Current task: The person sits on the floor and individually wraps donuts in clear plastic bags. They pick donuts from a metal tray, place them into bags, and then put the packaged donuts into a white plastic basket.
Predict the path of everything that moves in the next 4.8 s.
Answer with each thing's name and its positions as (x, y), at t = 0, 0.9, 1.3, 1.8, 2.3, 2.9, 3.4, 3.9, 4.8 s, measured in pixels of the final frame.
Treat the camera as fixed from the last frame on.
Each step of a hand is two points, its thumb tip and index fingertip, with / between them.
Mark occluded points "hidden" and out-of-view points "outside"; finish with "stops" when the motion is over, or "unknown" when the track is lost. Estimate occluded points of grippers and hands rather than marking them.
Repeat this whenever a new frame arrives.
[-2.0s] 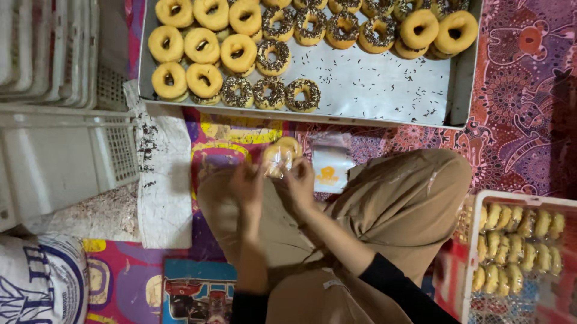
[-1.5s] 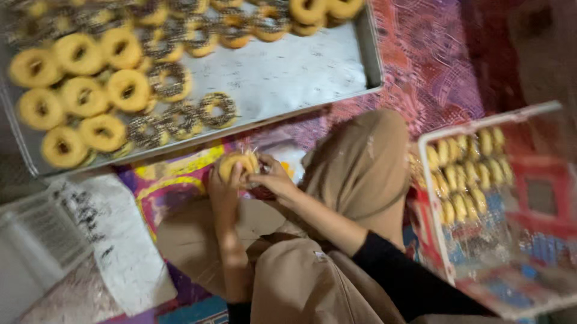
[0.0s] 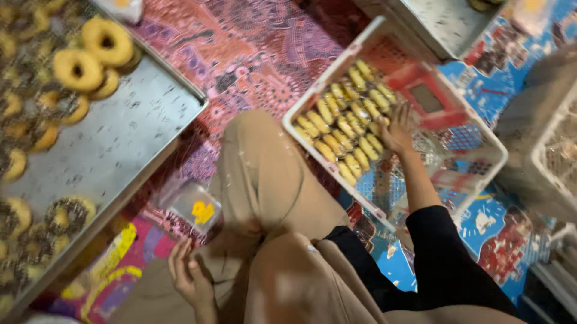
chocolate sprinkle donut: (70, 216) (70, 216) (70, 216) (80, 212) (115, 299) outside outside outside (151, 243)
clear plastic bag with yellow logo: hidden (198, 225) (121, 238) (102, 302) (88, 321) outside outside outside (143, 249)
left hand: (195, 255)/(190, 238) (182, 258)/(165, 259) (162, 249)/(149, 238) (105, 301)/(102, 285) (105, 305)/(88, 282) (169, 316)/(158, 310) outside outside (155, 238)/(137, 244)
right hand: (380, 116)/(401, 94) (210, 207)/(211, 205) (184, 238)/(157, 221) (114, 201)/(83, 188) (142, 290)/(114, 274) (181, 304)/(165, 316) outside (201, 253)/(181, 236) (203, 201)/(191, 191)

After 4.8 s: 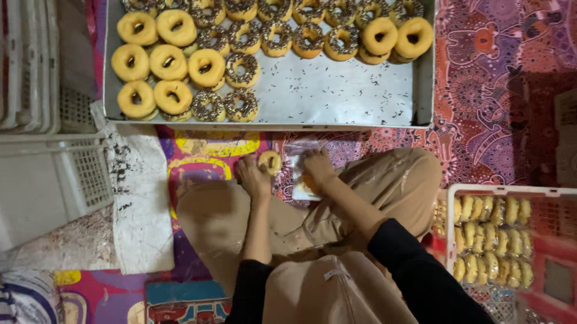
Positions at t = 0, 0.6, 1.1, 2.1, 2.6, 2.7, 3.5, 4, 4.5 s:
chocolate sprinkle donut: (241, 105) (241, 105) (241, 105) (277, 189) (258, 189) (275, 200) (273, 226) (272, 243) (248, 206)
clear plastic bag with yellow logo: (307, 180) (333, 178) (278, 180) (264, 180) (250, 183) (269, 193) (328, 236) (271, 242) (248, 206)
left hand: (265, 161)/(253, 154) (321, 182)/(325, 179) (256, 161)/(263, 155) (237, 183)/(242, 148) (281, 194)/(270, 152) (295, 199)/(292, 157) (328, 235)/(324, 233) (248, 212)/(247, 215) (235, 212)/(231, 215)
right hand: (305, 168)/(305, 154) (351, 180)/(345, 168) (297, 200)/(287, 173) (291, 200)/(296, 172) (302, 213)/(294, 183) (312, 214)/(306, 189) (330, 246)/(333, 239) (314, 218)/(309, 192) (300, 191)/(299, 189)

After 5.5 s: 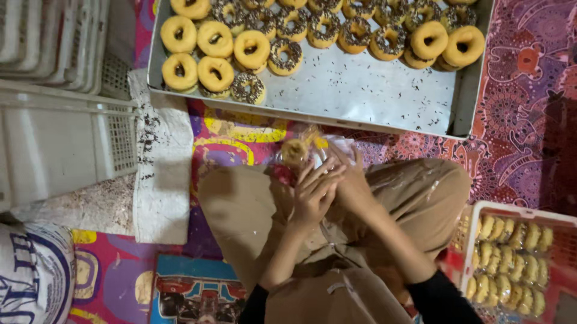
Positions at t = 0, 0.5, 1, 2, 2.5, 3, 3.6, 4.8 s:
chocolate sprinkle donut: (284, 57) (276, 52) (285, 172) (406, 259) (331, 287) (267, 203) (291, 155) (460, 311)
clear plastic bag with yellow logo: (319, 144) (216, 156) (258, 154) (362, 213) (301, 240) (263, 200) (284, 156) hidden
left hand: (330, 179)/(333, 169) (192, 154)/(196, 148) (231, 158)/(236, 130) (349, 245)/(349, 240) (284, 201)/(281, 198) (254, 204)/(248, 209) (278, 151)/(275, 141) (325, 194)/(327, 183)
right hand: (322, 174)/(316, 153) (279, 71)/(299, 44) (293, 182)/(300, 155) (365, 246)/(363, 230) (359, 194)/(357, 170) (276, 200)/(277, 209) (285, 162)/(302, 155) (436, 295)/(461, 301)

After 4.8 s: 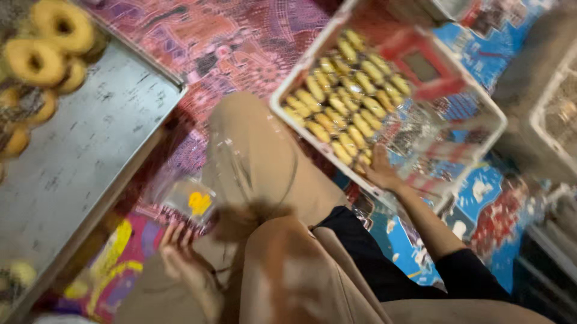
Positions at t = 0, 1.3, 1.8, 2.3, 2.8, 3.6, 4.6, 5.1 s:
clear plastic bag with yellow logo: hidden (110, 222) (114, 307) (92, 301) outside outside outside outside
left hand: (165, 250)/(170, 228) (130, 254)/(109, 253) outside/(92, 312) (90, 312)/(79, 287) outside/(46, 323) outside outside outside
right hand: (354, 161)/(373, 140) (152, 253)/(120, 234) outside (113, 319)/(80, 301) outside/(75, 322) outside (144, 197)/(134, 192) (136, 287)/(139, 290)

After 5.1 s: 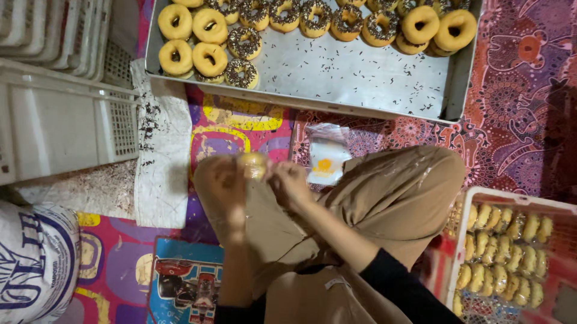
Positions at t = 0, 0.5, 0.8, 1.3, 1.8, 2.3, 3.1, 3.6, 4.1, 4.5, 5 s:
donut with one plain side: (252, 166) (286, 138) stops
chocolate sprinkle donut: (241, 75) (241, 75) (241, 75) (241, 75) (241, 75) (249, 73) (272, 158) (311, 215) (333, 206) (272, 219) (247, 183)
clear plastic bag with yellow logo: (252, 166) (286, 138) stops
clear plastic bag with yellow logo: hidden (322, 163) (323, 163) (324, 137) (216, 155) (219, 166) (261, 154) (310, 216) (329, 205) (271, 220) (247, 183)
left hand: (244, 168)/(228, 162) (277, 139)/(268, 139) (296, 149)/(283, 138) (334, 156)/(336, 146) (195, 147)/(203, 142) (198, 160)/(203, 153) (246, 158)/(244, 129) (282, 172)/(283, 161) (319, 213)/(311, 207) (252, 173)/(252, 176) (235, 185)/(232, 189)
right hand: (271, 168)/(268, 171) (329, 155)/(332, 142) (325, 159)/(330, 147) (334, 157)/(324, 140) (256, 95)/(269, 93) (246, 91)/(271, 72) (284, 175)/(290, 149) (314, 200)/(306, 194) (322, 225)/(326, 218) (334, 194)/(330, 165) (279, 182)/(283, 189)

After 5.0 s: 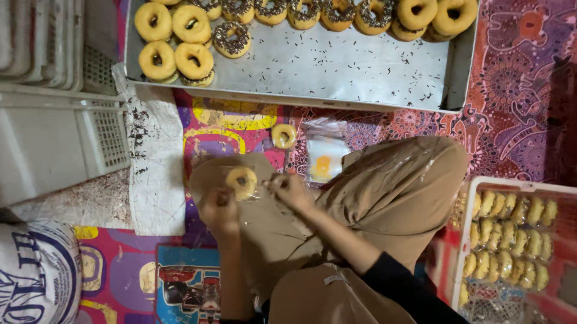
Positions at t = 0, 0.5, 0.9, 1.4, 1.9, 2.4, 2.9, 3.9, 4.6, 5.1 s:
donut with one plain side: (284, 136) hidden hidden hidden hidden hidden hidden hidden hidden (504, 206)
chocolate sprinkle donut: (241, 182) (281, 134) (282, 134) (282, 134) (282, 134) (282, 134) (282, 134) (282, 134) (366, 171) (464, 215)
donut with one plain side: (417, 11) (417, 11) (417, 11) (414, 9) (296, 155) (288, 154) (339, 203) (255, 169) (287, 131) (455, 227)
clear plastic bag with yellow logo: (241, 182) (281, 134) (282, 134) (282, 134) (282, 134) (282, 134) (282, 134) (282, 134) hidden hidden
clear plastic bag with yellow logo: hidden (321, 157) (360, 120) (258, 142) (268, 139) (285, 150) (333, 194) (255, 166) (286, 132) (439, 225)
left hand: (229, 185)/(226, 190) (284, 137)/(273, 128) (344, 161)/(336, 135) (231, 135)/(242, 130) (244, 140)/(256, 115) (261, 151)/(250, 134) (324, 210)/(314, 210) (240, 182)/(238, 181) (276, 128)/(267, 126) (370, 214)/(382, 185)
right hand: (275, 179)/(279, 185) (322, 156)/(323, 154) (345, 158)/(342, 126) (396, 8)/outside (300, 172)/(310, 140) (300, 178)/(298, 167) (353, 209)/(345, 200) (272, 165)/(273, 162) (288, 135)/(304, 133) (430, 230)/(463, 206)

